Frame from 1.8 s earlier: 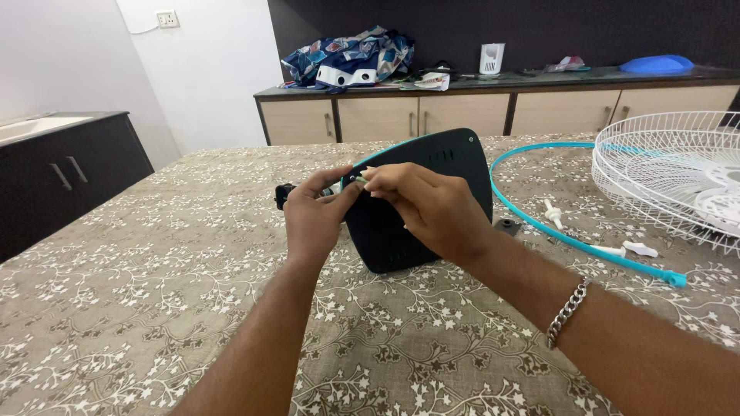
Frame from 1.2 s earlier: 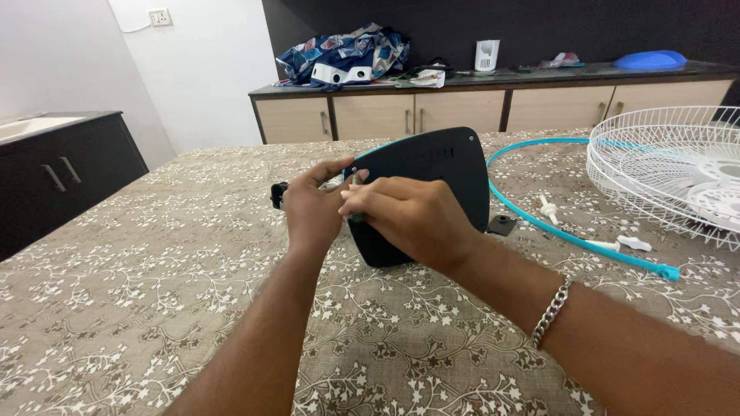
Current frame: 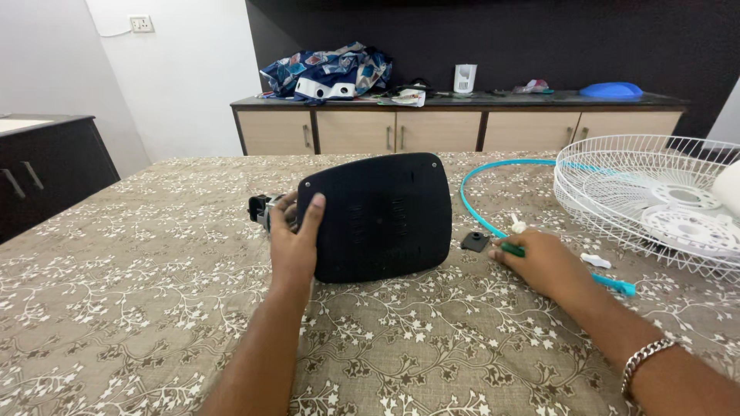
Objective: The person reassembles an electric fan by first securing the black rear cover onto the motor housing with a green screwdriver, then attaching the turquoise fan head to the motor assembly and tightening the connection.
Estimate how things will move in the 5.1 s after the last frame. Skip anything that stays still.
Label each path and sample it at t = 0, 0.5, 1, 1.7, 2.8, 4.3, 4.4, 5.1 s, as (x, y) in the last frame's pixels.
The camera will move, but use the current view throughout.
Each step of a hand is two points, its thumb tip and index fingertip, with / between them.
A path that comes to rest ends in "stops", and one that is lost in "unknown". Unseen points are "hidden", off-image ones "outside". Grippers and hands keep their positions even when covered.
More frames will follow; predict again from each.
turquoise fan base with black bottom plate: (377, 217) (378, 213) (370, 207) (370, 206) (367, 187) (371, 189) (369, 189) (377, 207)
green screwdriver: (512, 248) (508, 243) (505, 240) (472, 258) (490, 231) (475, 231) stops
small silver screw: hidden hidden hidden hidden (452, 220) (445, 224) (444, 223) (445, 234)
left hand: (317, 201)/(300, 197) (325, 224)/(323, 226) (319, 221)/(310, 223) (318, 212)/(315, 218) (309, 205)/(303, 213) (312, 205)/(311, 214) (309, 204)/(310, 211) (327, 183)/(289, 163)
right hand: (490, 256)/(501, 245) (490, 248)/(495, 242) (485, 247)/(491, 240) (453, 267)/(446, 259) (467, 222)/(460, 225) (449, 225)/(458, 243) (452, 226)/(460, 236) (449, 234)/(468, 237)

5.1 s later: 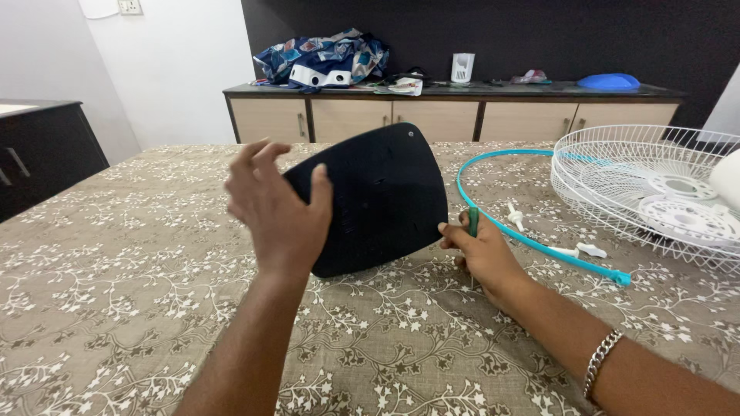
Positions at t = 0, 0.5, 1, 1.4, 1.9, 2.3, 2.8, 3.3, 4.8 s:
turquoise fan base with black bottom plate: (372, 199) (355, 190) (380, 203) (368, 204) (341, 187) (349, 178) (347, 172) (353, 175) (356, 174)
green screwdriver: (473, 226) (481, 238) (494, 221) (462, 224) (477, 195) (485, 210) (480, 213) (466, 217) (443, 215)
small silver screw: (439, 226) (443, 238) (443, 238) (443, 238) (423, 207) (424, 215) (420, 212) (425, 219) (428, 220)
left hand: (321, 172)/(282, 151) (434, 224)/(457, 197) (461, 253)/(456, 259) (423, 237)/(440, 247) (408, 206)/(408, 212) (409, 210)/(390, 204) (412, 213)/(390, 201) (414, 216)/(400, 207) (419, 217)/(402, 208)
right hand: (444, 227)/(463, 230) (465, 220)/(459, 227) (471, 216)/(472, 228) (436, 221)/(442, 239) (460, 180)/(454, 191) (514, 193)/(489, 201) (466, 217)/(470, 211) (445, 222)/(457, 217) (453, 227)/(443, 197)

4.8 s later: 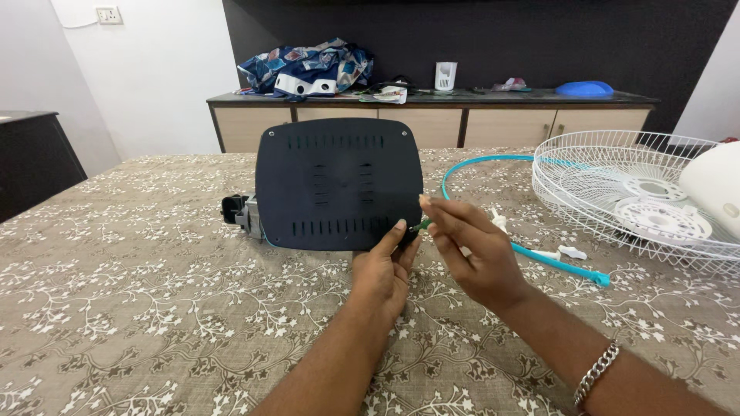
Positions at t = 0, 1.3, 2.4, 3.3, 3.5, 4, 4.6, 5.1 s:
right hand: (436, 235)/(425, 205) (430, 231)/(420, 210) (440, 226)/(425, 209) (438, 230)/(427, 199) (429, 229)/(421, 205) (435, 228)/(431, 196) (425, 234)/(416, 209) (441, 222)/(435, 194)

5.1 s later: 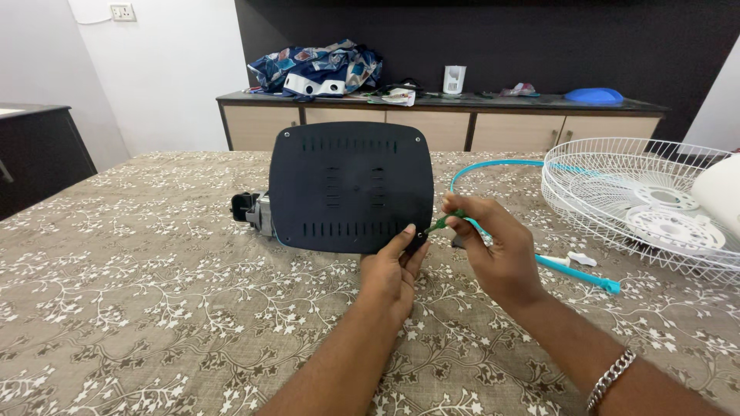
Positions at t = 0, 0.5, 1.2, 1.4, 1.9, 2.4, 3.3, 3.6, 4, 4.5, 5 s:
green screwdriver: (445, 221) (449, 221) (449, 217) (445, 220) (434, 233) (443, 229) (439, 231) (442, 228) (454, 224) (442, 233) (441, 228)
right hand: (453, 224)/(448, 196) (443, 229)/(444, 206) (451, 227)/(449, 192) (449, 231)/(443, 194) (440, 241)/(431, 224) (448, 232)/(443, 210) (445, 235)/(438, 220) (453, 233)/(442, 203) (445, 233)/(442, 206) (432, 242)/(431, 222) (454, 232)/(441, 207)

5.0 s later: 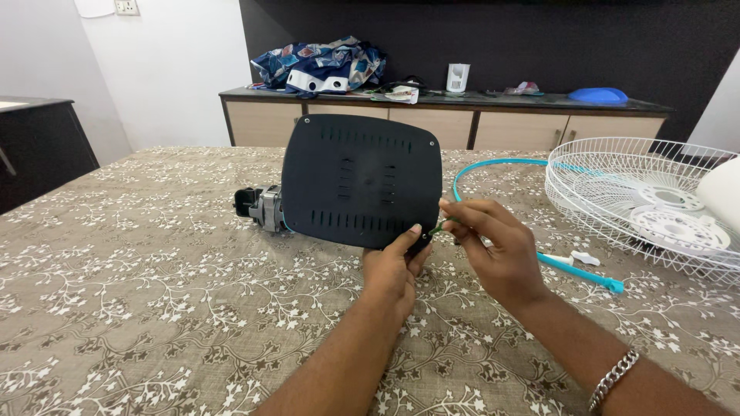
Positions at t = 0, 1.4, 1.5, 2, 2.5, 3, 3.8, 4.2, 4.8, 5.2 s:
turquoise fan base with black bottom plate: (362, 181) (361, 181) (360, 181) (360, 181) (364, 192) (374, 208) (387, 205) (387, 205) (380, 208) (288, 265)
green screwdriver: (443, 224) (436, 226) (442, 226) (443, 231) (504, 218) (485, 224) (453, 217) (483, 218) (562, 302) (562, 302)
small silver screw: (424, 236) (424, 237) (425, 237) (423, 238) (434, 237) (442, 241) (442, 243) (442, 243) (442, 243) (331, 361)
left hand: (417, 228)/(401, 218) (417, 229)/(400, 219) (417, 228)/(401, 220) (417, 228)/(401, 220) (398, 218)/(408, 231) (410, 229)/(449, 254) (435, 231)/(437, 220) (382, 192)/(373, 183) (328, 202)/(306, 189) (195, 197)/(224, 196)
right hand: (456, 229)/(443, 204) (442, 232)/(436, 208) (439, 238)/(438, 208) (437, 238)/(452, 220) (500, 201)/(492, 207) (474, 218)/(465, 216) (461, 213)/(465, 211) (487, 232)/(507, 232) (505, 285)/(534, 271) (460, 264)/(467, 259)

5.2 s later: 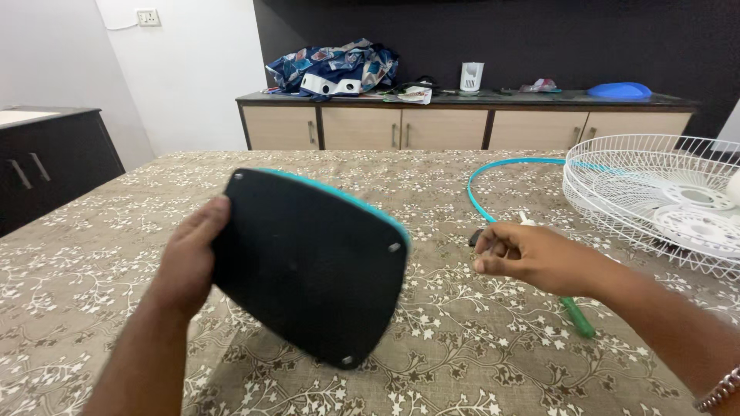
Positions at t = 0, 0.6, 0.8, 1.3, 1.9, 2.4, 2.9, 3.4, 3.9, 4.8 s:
turquoise fan base with black bottom plate: (310, 266) (194, 235) stops
fan motor with white bracket: (289, 207) (289, 207) (289, 207) (289, 207) (329, 205) (343, 198) (415, 205) (415, 180) (448, 180) (456, 240)
left hand: (218, 201)/(245, 200) (105, 168)/(104, 174) (118, 96)/(108, 98) (335, 155)/(307, 144) (327, 204)/(288, 195) (331, 209)/(304, 167) (372, 221)/(380, 162) (365, 190)/(359, 134) (402, 186)/(406, 115) (431, 253)/(443, 195)
right hand: (475, 266)/(481, 261) (405, 250)/(416, 252) (399, 251)/(411, 251) (420, 284)/(430, 284) (428, 279)/(436, 280) (432, 267)/(439, 269) (446, 246)/(465, 227) (454, 238)/(459, 234) (444, 236)/(413, 243) (462, 256)/(476, 280)

